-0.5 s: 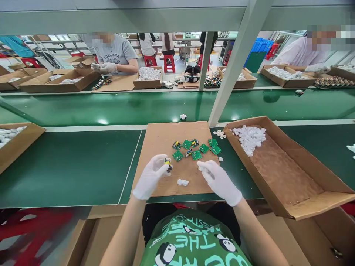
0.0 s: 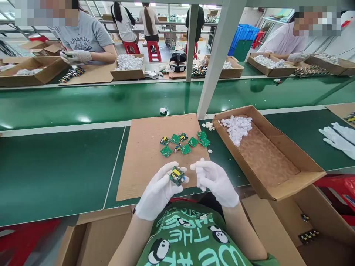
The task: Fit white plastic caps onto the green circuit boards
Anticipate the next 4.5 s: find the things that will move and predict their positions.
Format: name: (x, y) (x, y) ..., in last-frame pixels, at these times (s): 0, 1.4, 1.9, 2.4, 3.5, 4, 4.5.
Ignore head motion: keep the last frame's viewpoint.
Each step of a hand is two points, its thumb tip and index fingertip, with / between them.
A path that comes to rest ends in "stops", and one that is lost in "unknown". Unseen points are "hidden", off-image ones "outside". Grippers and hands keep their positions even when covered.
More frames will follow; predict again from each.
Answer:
green circuit board: (177, 176) (183, 188) (181, 200) (181, 209) (166, 214) (162, 213) (170, 214)
white plastic cap: (199, 171) (190, 184) (182, 196) (181, 207) (175, 211) (170, 218) (171, 215)
left hand: (170, 173)/(177, 164) (182, 191)/(185, 174) (184, 189)/(188, 177) (194, 212)/(197, 206) (197, 221)/(193, 218) (188, 217)/(191, 223) (191, 210)/(193, 229)
right hand: (197, 178)/(193, 166) (191, 184)/(192, 177) (186, 197)/(183, 187) (190, 225)/(182, 197) (183, 223)/(179, 204) (187, 232)/(180, 203) unknown

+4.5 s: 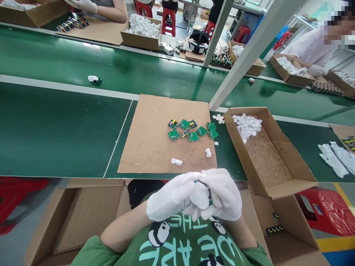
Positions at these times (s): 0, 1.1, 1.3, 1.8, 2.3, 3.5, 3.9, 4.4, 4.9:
green circuit board: (203, 194) (198, 186) (194, 185) (190, 185) (184, 177) (194, 92) stops
green circuit board: (173, 123) (173, 123) (173, 123) (173, 123) (173, 123) (172, 125) (171, 125) (187, 158) (192, 162)
white plastic cap: (200, 194) (196, 187) (198, 186) (192, 186) (188, 178) (193, 90) stops
white plastic cap: (208, 152) (208, 152) (208, 152) (208, 152) (208, 152) hidden (211, 156) (212, 159) (207, 164)
left hand: (209, 193)/(207, 210) (208, 194)/(202, 203) (207, 202)/(202, 199) (198, 204)/(202, 203) (197, 192)/(198, 196) (173, 128)/(172, 123) (174, 124)/(172, 121) (190, 157)/(189, 150) (188, 158)/(194, 151)

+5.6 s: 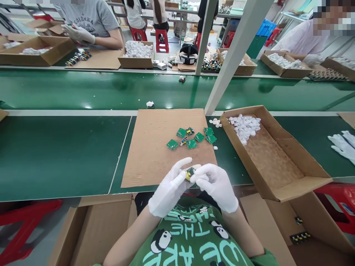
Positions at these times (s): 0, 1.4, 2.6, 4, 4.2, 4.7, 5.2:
green circuit board: (191, 174) (193, 187) (193, 210) (172, 203) (168, 201) (166, 200) (170, 203)
white plastic cap: (196, 176) (197, 185) (192, 208) (181, 206) (176, 208) (174, 205) (172, 203)
left hand: (186, 169)/(192, 160) (191, 194)/(189, 172) (194, 186)/(199, 203) (198, 214)/(198, 218) (195, 200)/(200, 211) (198, 194)/(198, 204) (199, 222)/(195, 220)
right hand: (194, 180)/(195, 176) (192, 192)/(198, 182) (200, 218)/(199, 195) (195, 223)/(186, 195) (197, 223)/(192, 205) (191, 223)/(193, 190) (198, 218)/(194, 194)

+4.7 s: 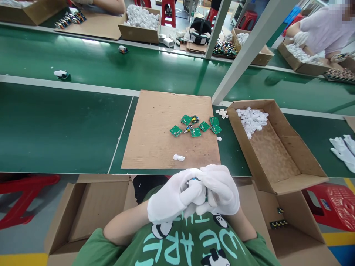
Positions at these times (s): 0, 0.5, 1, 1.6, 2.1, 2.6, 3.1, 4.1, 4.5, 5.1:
green circuit board: (196, 186) (196, 189) (186, 191) (188, 180) (192, 117) (200, 82) stops
green circuit board: (176, 131) (176, 131) (176, 131) (176, 131) (176, 131) (179, 130) (167, 135) (178, 154) (187, 159) (194, 163)
white plastic cap: (198, 192) (194, 190) (187, 191) (191, 179) (190, 116) (199, 81) stops
white plastic cap: (179, 157) (179, 157) (179, 157) (179, 157) (179, 157) (179, 157) (184, 153) (200, 161) (209, 167) (205, 164)
left hand: (206, 182)/(204, 191) (205, 208)/(201, 206) (209, 197)/(207, 200) (203, 194)/(208, 195) (178, 143)/(173, 131) (179, 133)/(181, 124) (171, 137)/(171, 127) (179, 152)/(180, 143) (182, 153)/(191, 146) (187, 163)/(194, 149)
right hand: (197, 208)/(203, 177) (204, 204)/(204, 182) (196, 210)/(195, 175) (193, 197)/(194, 171) (190, 127)/(185, 122) (189, 112)/(188, 107) (183, 154)/(178, 150) (202, 167)/(199, 157) (210, 160)/(211, 154) (202, 168)/(205, 152)

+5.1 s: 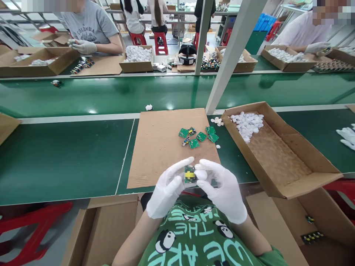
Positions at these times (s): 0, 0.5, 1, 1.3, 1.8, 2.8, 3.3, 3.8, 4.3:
green circuit board: (190, 175) (192, 182) (192, 179) (192, 185) (187, 192) (180, 194) (189, 201) (188, 201) (187, 192)
white plastic cap: (201, 174) (199, 181) (195, 178) (194, 185) (189, 191) (188, 194) (192, 202) (193, 201) (191, 195)
left hand: (183, 176)/(189, 161) (186, 184)/(187, 166) (188, 186)/(188, 171) (178, 179)/(185, 159) (198, 200)/(198, 194) (202, 202)/(200, 201) (194, 197)/(198, 208) (198, 189)/(201, 213) (199, 205)/(199, 207)
right hand: (199, 179)/(200, 163) (201, 184)/(198, 176) (196, 185)/(200, 173) (193, 188)/(195, 179) (188, 203)/(188, 189) (186, 207)/(184, 195) (195, 218)/(189, 194) (194, 219)/(191, 186) (191, 206)/(188, 188)

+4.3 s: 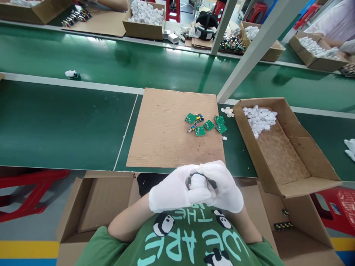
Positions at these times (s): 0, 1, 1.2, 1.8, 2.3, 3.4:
green circuit board: (199, 182) (200, 188) (198, 188) (194, 188) (206, 188) hidden
left hand: (206, 195)/(206, 196) (215, 206)/(208, 207) (208, 201)/(208, 201) (200, 201)/(207, 193) (209, 178)/(205, 198) (177, 147)/(183, 142)

